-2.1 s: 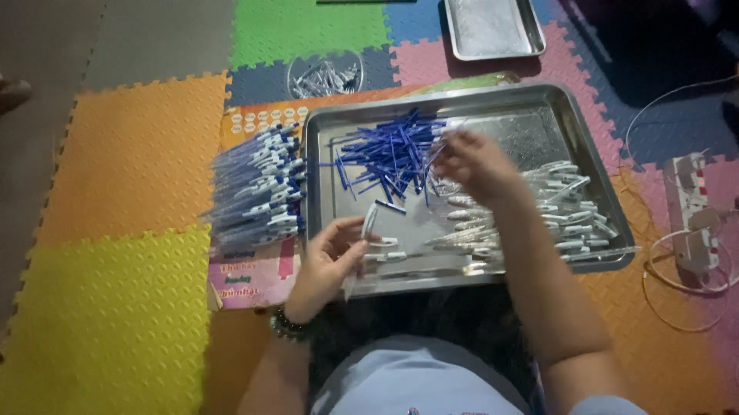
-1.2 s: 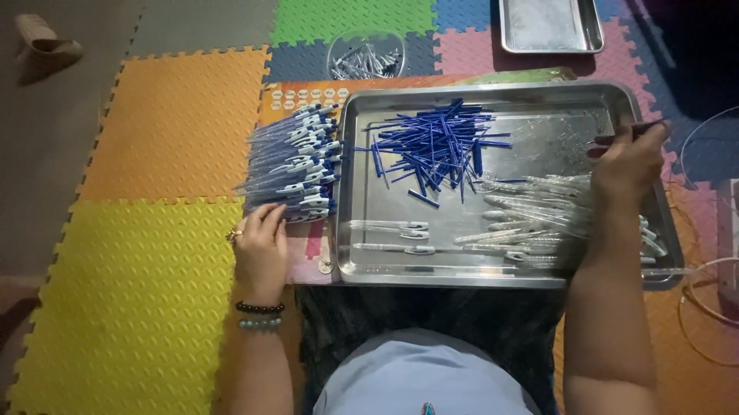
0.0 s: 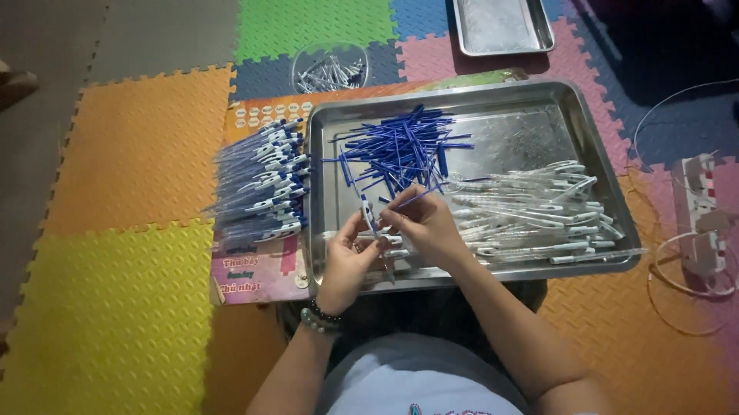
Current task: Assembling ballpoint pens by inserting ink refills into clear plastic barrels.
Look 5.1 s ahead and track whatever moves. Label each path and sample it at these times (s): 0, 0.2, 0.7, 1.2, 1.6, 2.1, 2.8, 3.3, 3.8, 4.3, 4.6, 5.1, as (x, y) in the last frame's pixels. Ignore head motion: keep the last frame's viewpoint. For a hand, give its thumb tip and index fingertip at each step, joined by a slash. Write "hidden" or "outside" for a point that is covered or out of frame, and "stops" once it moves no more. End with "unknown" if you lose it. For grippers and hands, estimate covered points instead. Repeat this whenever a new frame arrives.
clear pen barrel with white clip: (375, 233) (375, 234) (378, 235) (377, 233) (376, 235) (378, 234) (381, 238) (384, 243) (389, 249) stops
thin blue ink refill: (412, 199) (412, 203) (410, 215) (410, 220) (408, 224) (404, 243) (404, 163) hidden hidden hidden hidden hidden
blue plastic pen plunger: hidden hidden hidden hidden hidden hidden hidden (381, 202) (398, 174) (390, 186) hidden hidden
left hand: (384, 238)/(369, 208) (382, 239)/(370, 209) (384, 242)/(374, 211) (386, 242)/(375, 209) (383, 244)/(372, 210) (383, 242)/(372, 210) (387, 244)/(381, 218) (388, 248)/(382, 221) (393, 253)/(389, 222) (388, 248)/(376, 209) (387, 251)/(382, 222) (384, 248)/(386, 226)
right hand: (382, 217)/(391, 210) (383, 221)/(392, 214) (382, 226)/(389, 220) (382, 226)/(389, 222) (383, 225)/(391, 223) (372, 237)/(378, 239) (400, 171)/(401, 154) (378, 196)/(384, 199) (404, 156)/(393, 156) (391, 179)/(390, 191) (387, 180)/(388, 191) (389, 178)/(388, 185)

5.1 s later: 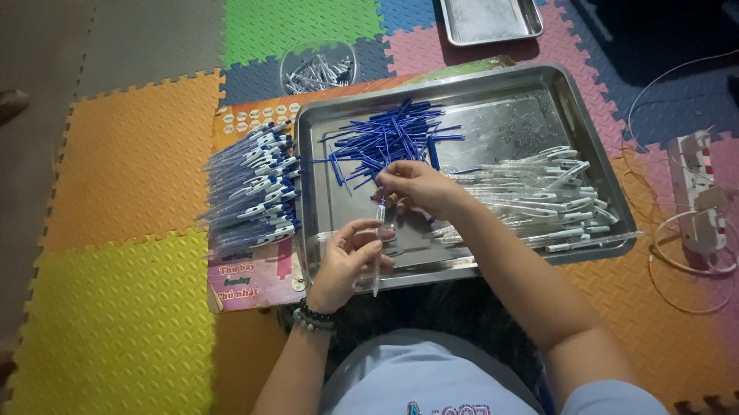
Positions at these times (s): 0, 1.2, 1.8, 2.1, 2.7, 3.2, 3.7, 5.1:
clear pen barrel with white clip: (379, 246) (378, 238) (340, 223) (344, 230) stops
clear pen barrel with white clip: hidden hidden hidden hidden (247, 266) (261, 246) (326, 235) (368, 219)
thin blue ink refill: (383, 198) (571, 67) (503, 115) (468, 140) (397, 190) (358, 217) (409, 174) (394, 192)
blue plastic pen plunger: hidden (437, 208) (428, 213) (410, 182) hidden hidden hidden hidden
left hand: (378, 244)/(379, 222) (370, 244)/(373, 215) (336, 244)/(358, 216) (317, 233)/(329, 209) (259, 270)/(261, 257) (275, 250)/(277, 239) (337, 237)/(339, 229) (369, 230)/(365, 201)
right hand: (380, 174)/(380, 180) (559, 77)/(559, 80) (439, 219)/(435, 208) (415, 177)/(408, 165) (399, 182)/(399, 177) (369, 226)/(368, 220) (407, 192)/(396, 177) (376, 213)/(381, 199)

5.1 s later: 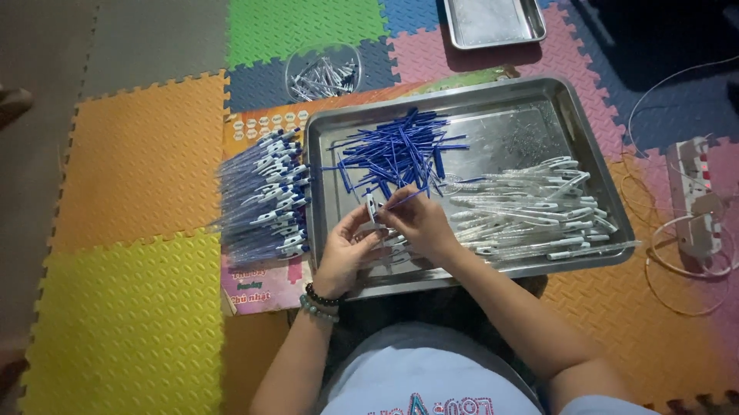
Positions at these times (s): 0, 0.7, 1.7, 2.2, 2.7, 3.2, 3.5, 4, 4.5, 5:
clear pen barrel with white clip: (378, 226) (375, 222) (375, 217) (384, 228) (379, 230) (381, 231) (368, 223) (362, 219) (364, 220) (366, 224)
thin blue ink refill: (403, 201) (397, 208) (390, 224) (403, 195) (415, 166) (415, 168) (415, 149) hidden hidden hidden
left hand: (379, 237)/(374, 209) (377, 230)/(368, 202) (378, 221)/(367, 194) (386, 232)/(380, 201) (383, 233)/(378, 202) (383, 235)/(378, 203) (374, 224)/(364, 193) (369, 224)/(351, 191) stops
right hand: (386, 220)/(391, 207) (378, 219)/(385, 210) (383, 214)/(380, 212) (379, 183)/(386, 188) (385, 184)/(390, 185) (384, 188)/(388, 189) (401, 161)/(396, 148) (404, 154)/(404, 154) (404, 160)/(407, 160) (436, 122)/(438, 127)

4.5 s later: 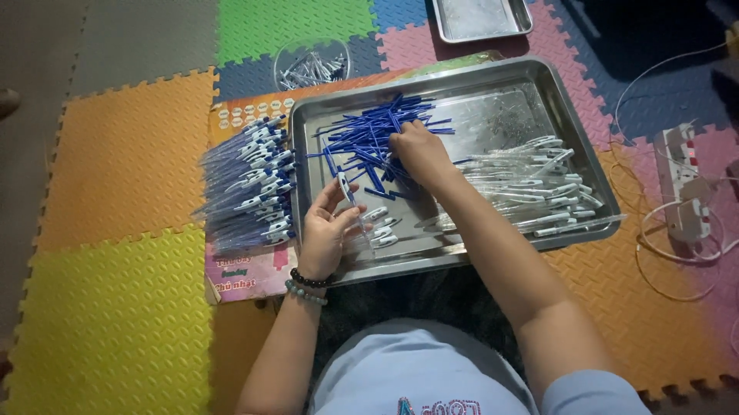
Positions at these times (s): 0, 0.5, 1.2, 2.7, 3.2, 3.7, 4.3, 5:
clear pen barrel with white clip: (353, 207) (356, 211) (367, 216) (372, 220) stops
thin blue ink refill: hidden (428, 102) (393, 174) (397, 208) (410, 193) (422, 174) (427, 165) (421, 162)
left hand: (357, 212)/(342, 178) (359, 213)/(345, 178) (369, 222)/(360, 186) (372, 224)/(361, 186) (372, 224)/(364, 189) (378, 236)/(374, 198) (376, 236)/(376, 200) (376, 232)/(370, 198)
right hand: (394, 150)/(397, 149) (426, 110)/(428, 115) (376, 188)/(380, 180) (373, 209)/(383, 206) (391, 190)/(388, 188) (376, 182)/(385, 188) (380, 167)/(387, 175) (376, 163)/(384, 170)

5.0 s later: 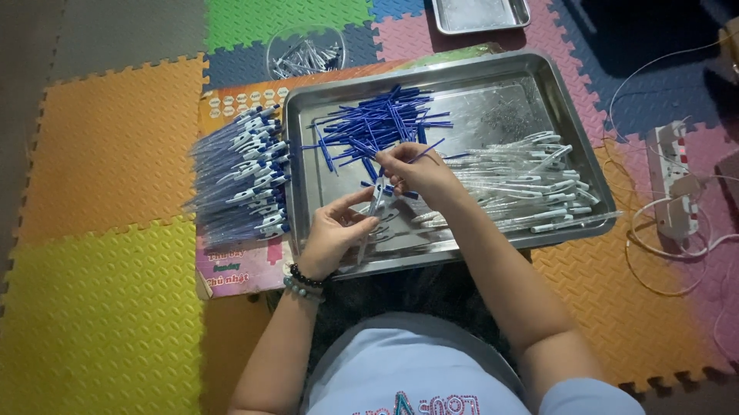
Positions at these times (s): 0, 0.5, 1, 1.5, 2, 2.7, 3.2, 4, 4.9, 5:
clear pen barrel with white clip: (371, 216) (369, 212) (364, 215) (355, 221) (356, 211) (350, 240) (348, 222) (353, 204) stops
clear pen with white clip and blue button: hidden hidden hidden hidden hidden hidden hidden (254, 232) (342, 215) (355, 213)
thin blue ink refill: (420, 154) (423, 150) (432, 138) hidden hidden hidden hidden hidden hidden hidden
thin blue ink refill: hidden hidden hidden hidden hidden (381, 184) (453, 111) (553, 81) (512, 89) (466, 109)
blue plastic pen plunger: (382, 172) (381, 169) (388, 155) (393, 151) hidden hidden hidden hidden hidden hidden
left hand: (375, 225)/(368, 191) (373, 221)/(367, 191) (368, 215)/(367, 188) (359, 207)/(359, 183) (355, 199)/(360, 192) (357, 215)/(362, 204) (339, 226)/(358, 207) (263, 247)/(265, 225) (336, 214)/(327, 186) (355, 216)/(349, 191)
right hand: (375, 155)/(383, 163) (377, 157)/(384, 162) (384, 133)/(380, 132) (391, 148)/(399, 110) (378, 173)/(361, 180) (386, 172)/(378, 170) (447, 108)/(443, 115) (545, 87)/(549, 82) (501, 101)/(504, 90) (437, 130)/(438, 122)

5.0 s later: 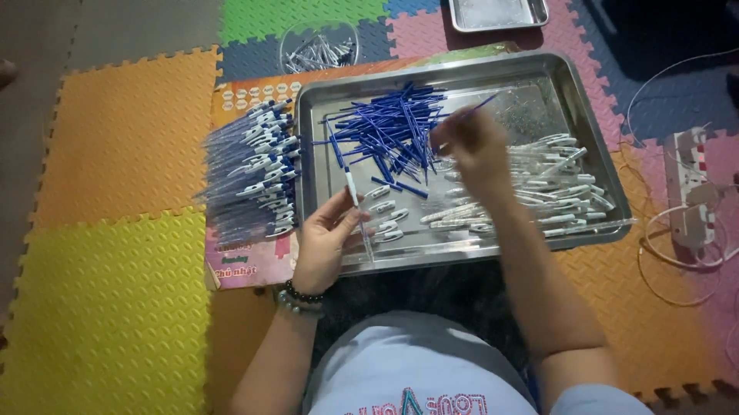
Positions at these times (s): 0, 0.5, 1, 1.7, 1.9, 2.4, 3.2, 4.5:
clear pen with white clip and blue button: (359, 211) (363, 216) (362, 218) (363, 218) (363, 217) (362, 216) (362, 215) (368, 228)
thin blue ink refill: (473, 110) (391, 185) (392, 189) (391, 193) (396, 198) (398, 194) (390, 204) (406, 167)
left hand: (359, 213)/(354, 188) (361, 219)/(359, 195) (359, 218)/(357, 194) (362, 219)/(358, 195) (360, 219)/(357, 195) (361, 217)/(359, 195) (362, 217)/(356, 193) (370, 228)/(371, 201)
right hand: (443, 130)/(445, 122) (371, 201)/(380, 188) (370, 202)/(381, 191) (368, 208)/(377, 197) (368, 208)/(378, 198) (367, 210)/(375, 199) (365, 209)/(375, 204) (370, 176)/(372, 182)

